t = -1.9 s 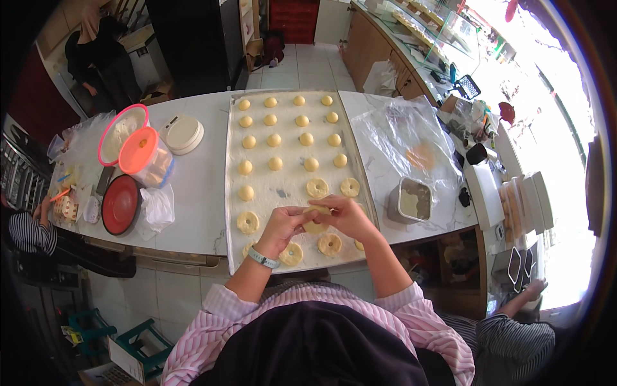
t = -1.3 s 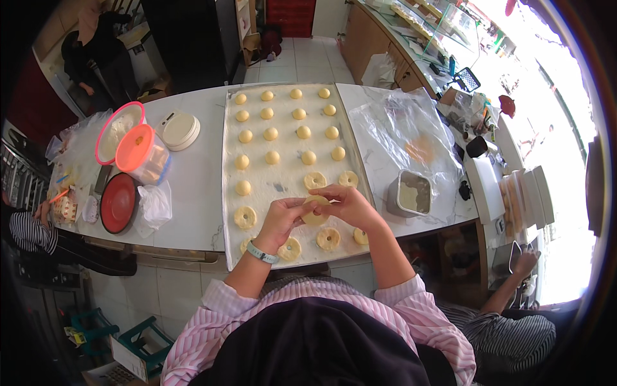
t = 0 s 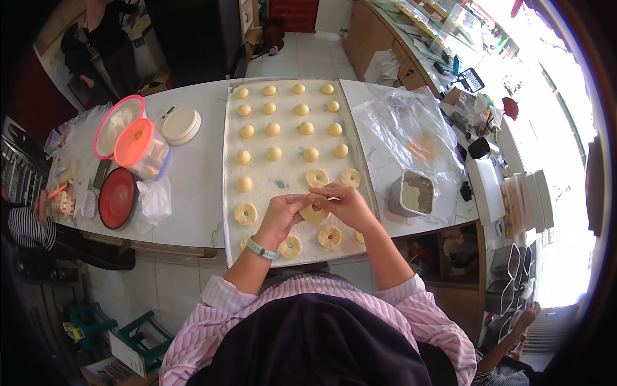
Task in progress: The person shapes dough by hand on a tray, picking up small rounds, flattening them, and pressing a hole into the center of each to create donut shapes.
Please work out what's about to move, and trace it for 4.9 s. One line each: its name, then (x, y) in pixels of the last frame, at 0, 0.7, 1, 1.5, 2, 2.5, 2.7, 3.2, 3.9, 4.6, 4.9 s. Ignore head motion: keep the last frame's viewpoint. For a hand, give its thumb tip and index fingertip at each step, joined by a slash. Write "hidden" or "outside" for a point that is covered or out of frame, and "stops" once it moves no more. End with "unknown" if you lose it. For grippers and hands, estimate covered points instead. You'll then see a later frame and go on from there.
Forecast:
pale yellow dough piece: (313, 209) (280, 182) stops
pale yellow dough piece: (244, 183) (244, 183) (244, 183) (244, 183) (246, 183) (249, 183) (247, 184) (251, 184) (259, 189) (242, 202) (243, 209)
left hand: (308, 196)/(313, 198) (235, 185)/(243, 182) (242, 192)/(244, 189) (303, 196)/(289, 173) (170, 220)/(202, 203) (175, 228)/(194, 214) (177, 230)/(193, 216) (223, 210)/(238, 209) (255, 188)/(265, 189) (242, 196)/(247, 190) (242, 199)/(248, 196)
right hand: (317, 204)/(313, 189) (284, 181)/(282, 175) (383, 155)/(379, 150) (407, 187)/(408, 188) (238, 204)/(239, 176) (255, 185)/(248, 175) (259, 182)/(253, 182) (255, 194)/(255, 183) (263, 204)/(263, 190) (248, 200)/(248, 189) (250, 204)/(250, 195)

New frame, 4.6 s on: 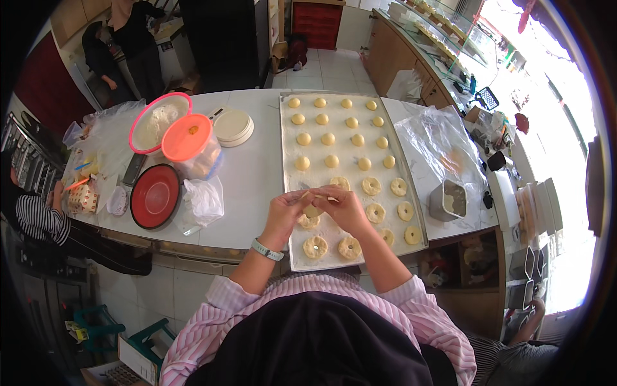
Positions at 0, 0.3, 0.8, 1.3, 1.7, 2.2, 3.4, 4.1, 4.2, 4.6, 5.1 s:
pale yellow dough piece: (312, 204) (314, 210) (325, 213) (345, 209) (356, 201) (359, 204) (348, 205) (306, 185) stops
left hand: (311, 198)/(311, 193) (310, 201)/(313, 198) (319, 201)/(322, 200) (337, 199)/(339, 198) (349, 195)/(350, 196) (350, 196)/(353, 199) (339, 196)/(341, 197) (264, 191)/(264, 186) (262, 195)/(262, 193) (297, 186)/(297, 183) (363, 161)/(394, 172)
right hand: (317, 202)/(315, 192) (320, 205)/(318, 197) (332, 207)/(330, 199) (350, 202)/(345, 194) (359, 197)/(353, 190) (361, 200)/(355, 194) (352, 203)/(348, 189) (313, 180)/(309, 173) (337, 172)/(329, 163) (444, 203)/(447, 203) (385, 187)/(390, 171)

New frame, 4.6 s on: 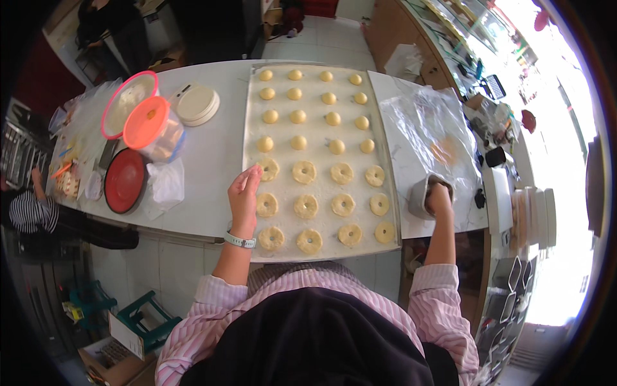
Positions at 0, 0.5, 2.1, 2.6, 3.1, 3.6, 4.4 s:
pale yellow dough piece: (367, 146) (367, 146) (343, 173) (349, 174) (351, 184) (355, 191) (355, 190)
left hand: (255, 171)/(257, 167) (331, 145)/(368, 160) (330, 176)/(336, 179) (346, 178)/(349, 172) (343, 178)/(345, 171) (347, 181)/(350, 178) (348, 181)/(349, 180)
right hand: (428, 195)/(431, 195) (356, 176)/(365, 156) (339, 184)/(345, 172) (354, 181)/(356, 169) (358, 185)/(358, 175) (363, 189)/(360, 180) (362, 192)/(360, 179)

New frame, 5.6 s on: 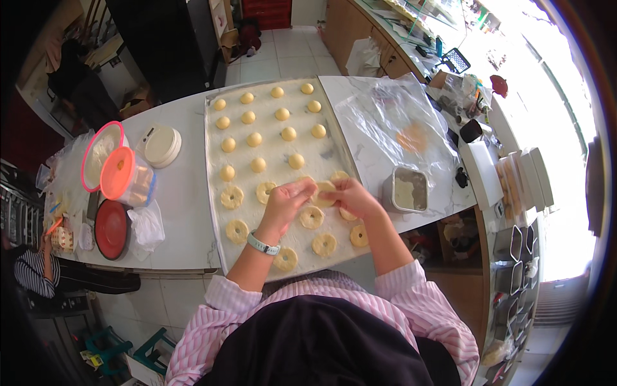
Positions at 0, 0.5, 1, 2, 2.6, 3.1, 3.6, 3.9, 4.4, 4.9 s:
pale yellow dough piece: (323, 193) (330, 154) stops
pale yellow dough piece: (296, 161) (296, 161) (296, 161) (298, 162) (297, 161) (284, 188) (301, 192) (306, 199) (307, 206) (311, 210)
left hand: (312, 188)/(311, 185) (275, 187)/(277, 183) (293, 181)/(307, 185) (221, 198)/(242, 188) (254, 194)/(270, 191) (281, 188)/(288, 188) (297, 192)/(296, 183) (297, 195)/(300, 188) (299, 198)/(304, 195) (304, 197)/(309, 197)
right hand: (323, 193)/(319, 187) (379, 148)/(377, 143) (397, 187)/(396, 185) (306, 163)/(299, 151) (299, 173)/(301, 163) (290, 204)/(291, 190) (309, 192)/(307, 181) (314, 196)/(312, 187) (317, 201)/(314, 191) (319, 204)/(315, 193)

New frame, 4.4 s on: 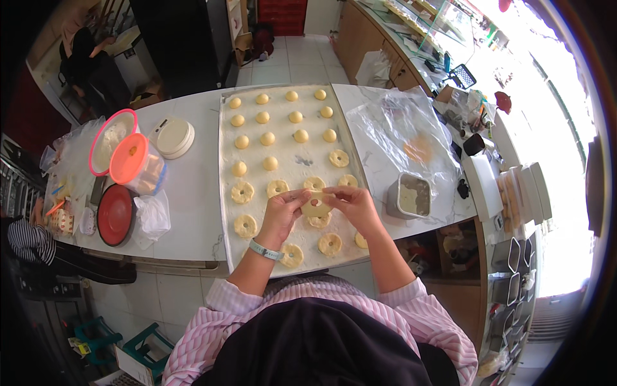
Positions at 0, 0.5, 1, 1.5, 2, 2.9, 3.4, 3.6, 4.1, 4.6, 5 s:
pale yellow dough piece: (316, 204) (320, 207) (321, 209) (323, 209) (318, 203) (306, 158) stops
pale yellow dough piece: (270, 163) (270, 163) (270, 163) (270, 163) (270, 163) (270, 163) (270, 163) (271, 163) (272, 162) (271, 164) (274, 187)
left hand: (308, 195)/(313, 193) (313, 195)/(317, 195) (316, 195)/(320, 196) (318, 192)/(322, 196) (313, 188)/(315, 192) (274, 176)/(280, 176) (238, 179)/(275, 176) (204, 193)/(236, 184) (204, 206)/(223, 196) (223, 201)/(239, 195) (265, 191)/(272, 190)
right hand: (326, 199)/(323, 190) (327, 202)/(324, 192) (329, 200)/(326, 192) (330, 201)/(327, 192) (320, 201)/(315, 195) (411, 198)/(411, 198) (276, 196)/(278, 170) (261, 182)/(266, 158) (277, 167)/(272, 153) (278, 169)/(276, 164) (274, 202)/(273, 187)

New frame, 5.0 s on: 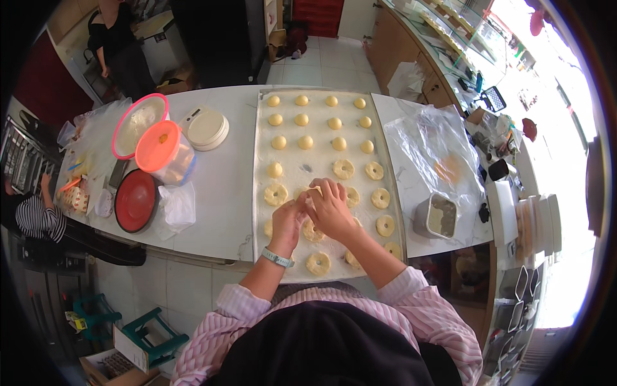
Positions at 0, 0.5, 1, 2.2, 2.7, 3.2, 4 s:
pale yellow dough piece: (310, 194) (330, 195) (336, 208) (342, 217) (347, 213) (345, 220) (347, 216)
left hand: (301, 196)/(307, 196) (330, 199)/(329, 194) (330, 202)/(331, 195) (341, 205)/(343, 205) (340, 202)/(343, 202) (345, 208)/(346, 208) (344, 205)/(347, 204)
right hand: (308, 208)/(310, 193) (336, 200)/(336, 188) (344, 205)/(342, 194) (351, 209)/(347, 199) (352, 209)/(350, 199) (347, 217)/(340, 204) (349, 210)/(344, 196)

